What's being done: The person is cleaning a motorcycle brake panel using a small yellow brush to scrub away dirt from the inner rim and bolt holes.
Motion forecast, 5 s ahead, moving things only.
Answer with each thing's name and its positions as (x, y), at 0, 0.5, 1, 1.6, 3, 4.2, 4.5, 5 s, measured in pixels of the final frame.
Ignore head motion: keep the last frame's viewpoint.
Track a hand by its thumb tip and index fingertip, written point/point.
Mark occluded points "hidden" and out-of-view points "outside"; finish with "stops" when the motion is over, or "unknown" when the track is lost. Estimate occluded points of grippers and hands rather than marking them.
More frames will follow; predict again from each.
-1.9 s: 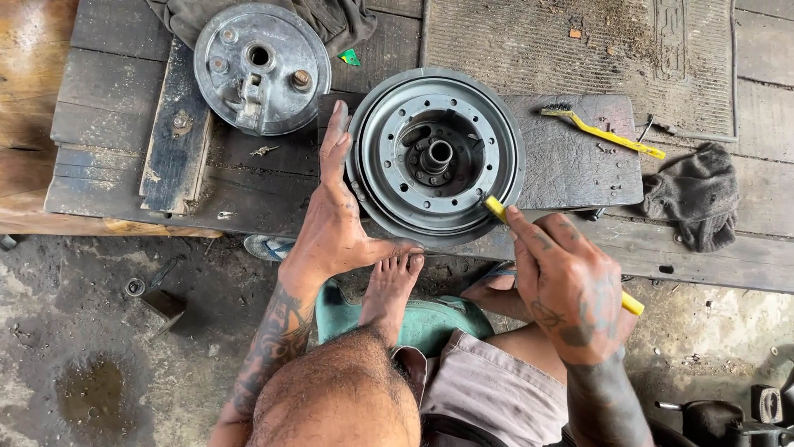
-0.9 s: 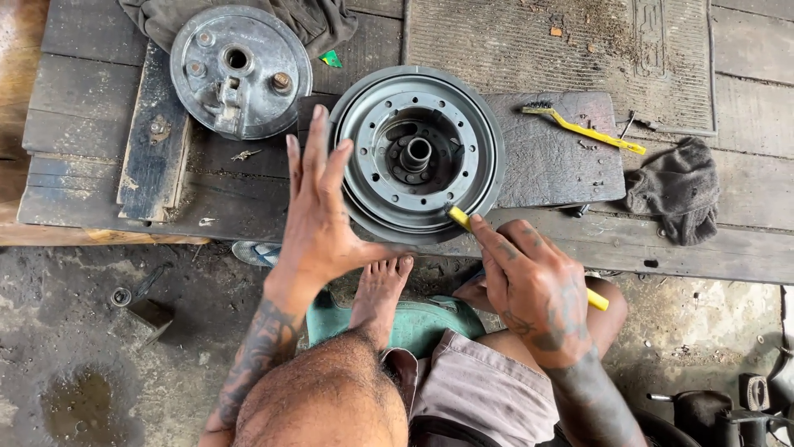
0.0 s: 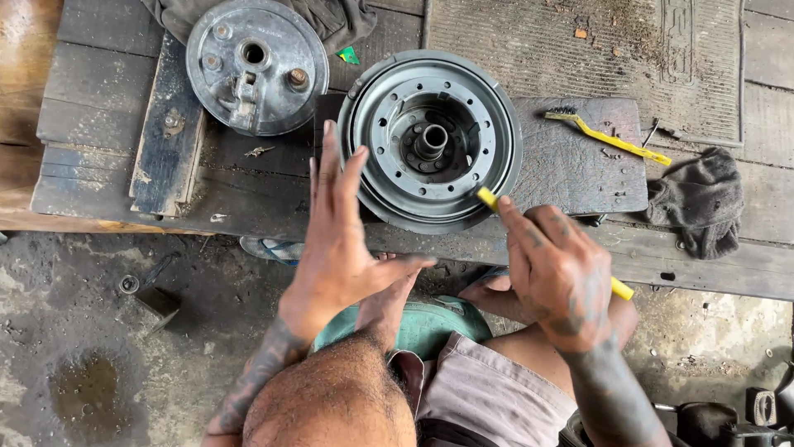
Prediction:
round grey metal brake drum hub: (431, 142) (431, 135) (429, 126) (425, 123) (426, 122) (422, 129) (414, 129) (417, 135)
small yellow brush: (555, 243) (588, 160) (573, 64) (578, 173) outside (518, 248) (468, 261) (526, 254)
left hand: (429, 259)/(358, 146) (393, 220)/(347, 105) (355, 188)/(320, 72) (347, 167)/(319, 83) (400, 206)/(342, 116) (398, 209)/(332, 119) (406, 227)/(313, 136) (369, 255)/(349, 191)
right hand: (512, 220)/(504, 195) (536, 144)/(528, 128) (529, 81)/(508, 70) (527, 163)/(519, 139) (469, 27)/(455, 26) (482, 219)/(472, 197) (437, 231)/(426, 203) (489, 217)/(491, 198)

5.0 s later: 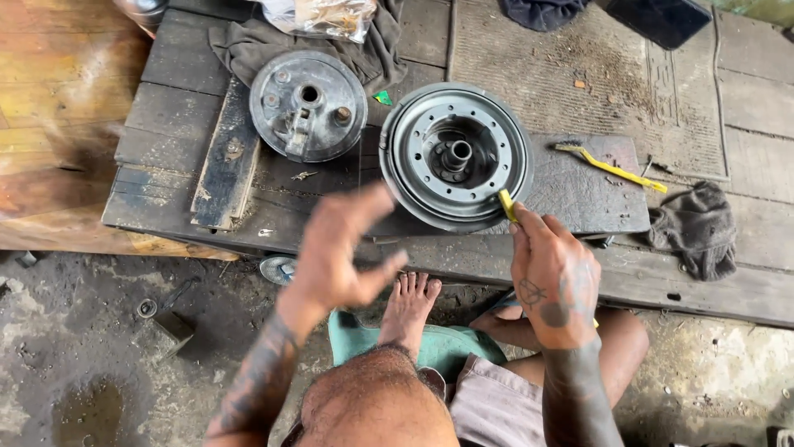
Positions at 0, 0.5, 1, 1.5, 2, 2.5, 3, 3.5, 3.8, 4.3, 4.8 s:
round grey metal brake drum hub: (455, 156) (459, 160) (459, 170) (458, 173) (459, 170) (457, 171) (458, 169) (461, 168) (460, 171) (455, 168) (457, 175)
small yellow brush: (548, 260) (555, 256) (504, 293) (590, 276) (580, 246) (591, 219) (589, 218) (575, 249) (567, 256) (561, 252) (565, 260)
left hand: (409, 260)/(397, 201) (430, 240)/(395, 122) (435, 256)/(384, 198) (401, 237)/(360, 164) (415, 232)/(395, 132) (418, 241)/(386, 132) (423, 235)/(384, 134) (438, 249)/(375, 152) (441, 251)/(375, 166) (395, 214)/(384, 126) (440, 258)/(388, 177)
right hand: (515, 227)/(515, 212) (522, 226)/(517, 211) (478, 263)/(476, 234) (558, 253)/(550, 230) (556, 220)/(546, 200) (555, 205)/(537, 187) (552, 215)/(533, 196) (538, 236)/(522, 202) (528, 241)/(517, 211) (524, 239)/(516, 211) (534, 241)/(524, 207)

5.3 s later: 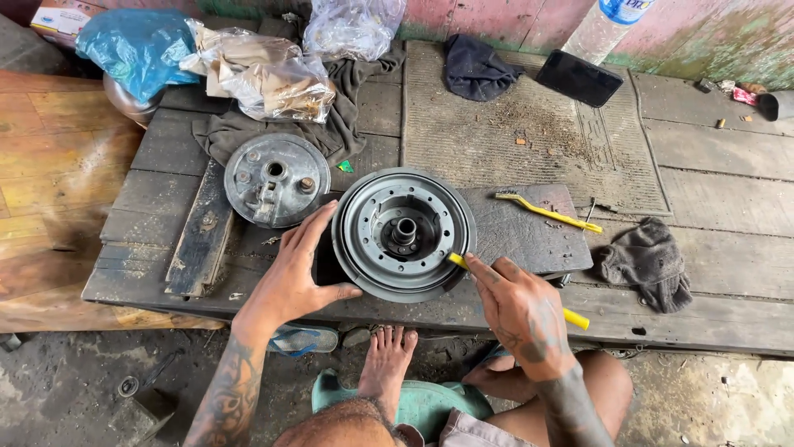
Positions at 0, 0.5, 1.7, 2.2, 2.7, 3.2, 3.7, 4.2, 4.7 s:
small yellow brush: (517, 291) (519, 291) (523, 295) (525, 291) (525, 287) (520, 291) (521, 296) (521, 300) (518, 308)
left hand: (361, 295)/(332, 203) (352, 278)/(331, 197) (363, 294)/(339, 218) (373, 301)/(343, 227) (383, 304)/(343, 237) (405, 312)/(349, 250) (383, 317)/(316, 242) (374, 304)/(336, 208) (416, 316)/(341, 243)

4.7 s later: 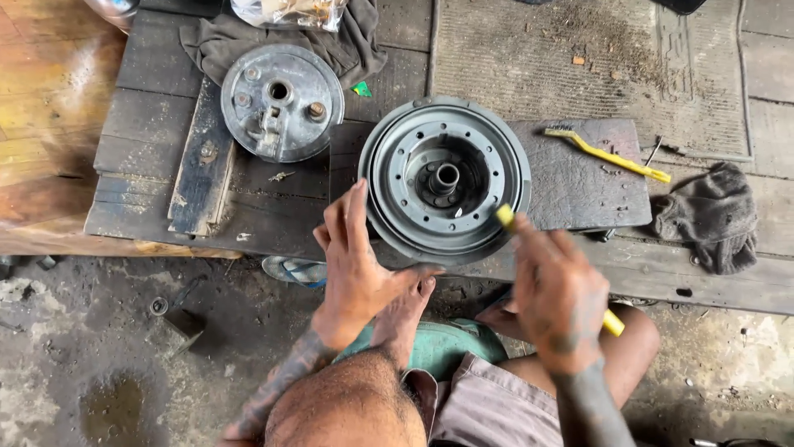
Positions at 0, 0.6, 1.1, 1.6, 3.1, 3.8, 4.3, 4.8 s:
small yellow brush: (560, 271) (538, 276) (520, 288) (527, 285) (560, 263) (538, 301) (485, 301) (576, 262)
left hand: (440, 272)/(358, 185) (404, 263)/(340, 155) (424, 271)/(351, 171) (420, 276)/(369, 214) (386, 253)/(360, 152) (432, 275)/(371, 198) (423, 276)/(342, 186) (385, 251)/(379, 116)
right hand: (510, 250)/(509, 223) (495, 257)/(495, 230) (480, 263)/(481, 233) (490, 256)/(490, 228) (524, 229)/(520, 213) (498, 268)/(496, 251) (447, 276)/(446, 246) (534, 238)/(534, 213)

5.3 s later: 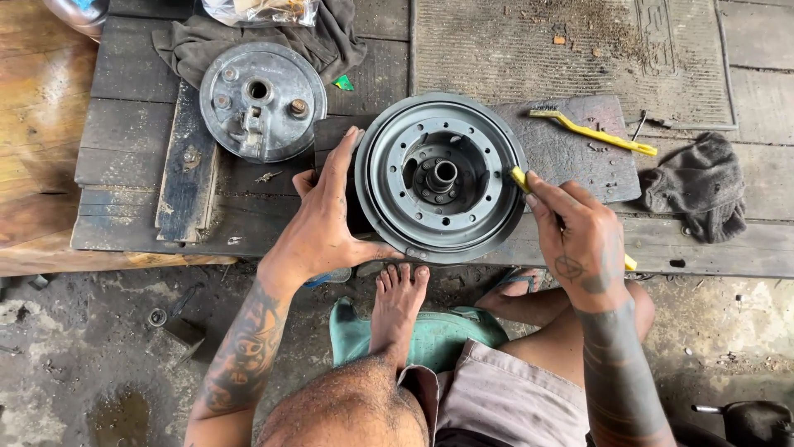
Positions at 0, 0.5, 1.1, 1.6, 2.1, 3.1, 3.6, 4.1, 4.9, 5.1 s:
small yellow brush: (572, 219) (529, 292) (450, 289) (578, 230) (472, 296) (476, 292) (572, 224) (553, 258) (525, 261) (568, 205)
left hand: (403, 261)/(349, 134) (434, 268)/(348, 174) (426, 255)/(337, 193) (433, 277)/(342, 186) (439, 259)/(344, 197) (439, 263)/(361, 202) (391, 253)/(334, 145) (391, 251)/(336, 120) (424, 265)/(348, 180) (400, 259)/(336, 144)
right hand: (533, 198)/(531, 175) (486, 267)/(488, 234) (437, 283)/(421, 237) (545, 220)/(533, 188) (455, 285)/(444, 242) (459, 282)/(448, 239) (541, 217)/(524, 191) (530, 239)/(518, 207) (505, 253)/(481, 223) (538, 196)/(524, 168)

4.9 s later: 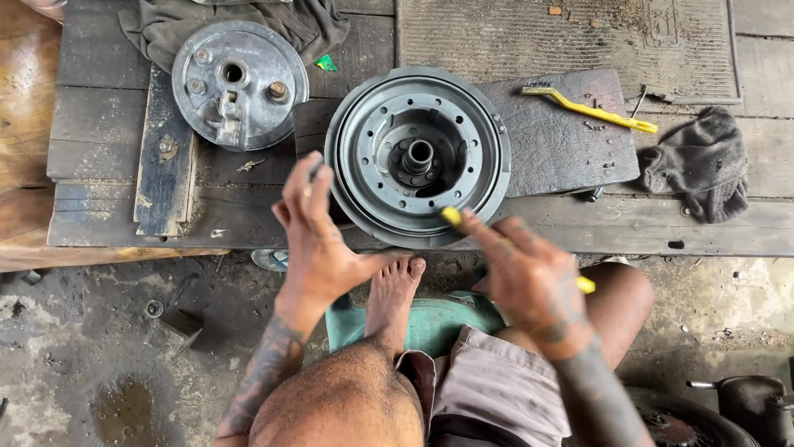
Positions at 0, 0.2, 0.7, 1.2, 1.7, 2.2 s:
round grey metal brake drum hub: (418, 158) (418, 155) (416, 157) (413, 153) (401, 154) (364, 168)
small yellow brush: (517, 250) (563, 190) (495, 281) (480, 262) (498, 234) (469, 230)
left hand: (412, 256)/(328, 169) (386, 251)/(314, 130) (400, 256)/(316, 135) (423, 246)/(328, 170) (387, 240)/(301, 200) (387, 277)/(383, 252)
right hand: (497, 241)/(472, 210) (531, 180)/(517, 150) (475, 268)/(464, 224) (461, 257)/(434, 218) (472, 240)/(475, 194) (451, 230)/(447, 199)

